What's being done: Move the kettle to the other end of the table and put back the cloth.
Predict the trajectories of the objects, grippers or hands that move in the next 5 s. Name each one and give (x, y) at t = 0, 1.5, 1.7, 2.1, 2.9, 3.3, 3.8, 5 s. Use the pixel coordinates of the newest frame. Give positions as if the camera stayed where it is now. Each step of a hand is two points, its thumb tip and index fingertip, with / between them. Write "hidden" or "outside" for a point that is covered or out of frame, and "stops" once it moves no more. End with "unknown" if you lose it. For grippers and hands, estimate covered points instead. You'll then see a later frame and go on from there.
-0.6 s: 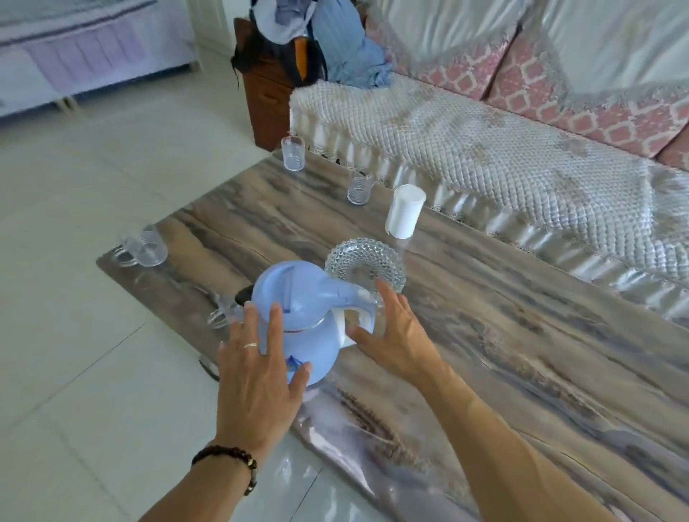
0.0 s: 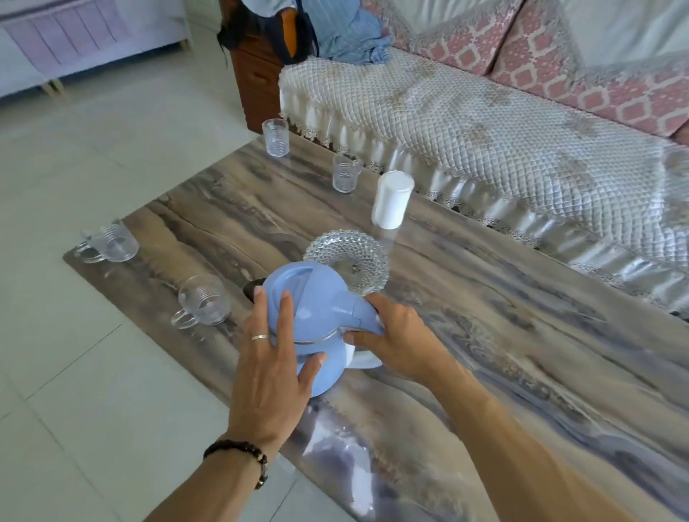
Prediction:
blue electric kettle: (312, 323) (540, 332) (540, 332) (540, 332) (540, 332) hidden hidden hidden
left hand: (323, 356)/(289, 289) (555, 489)/(564, 420) outside outside outside unknown
right hand: (345, 335)/(356, 315) (636, 508)/(663, 484) outside outside outside unknown

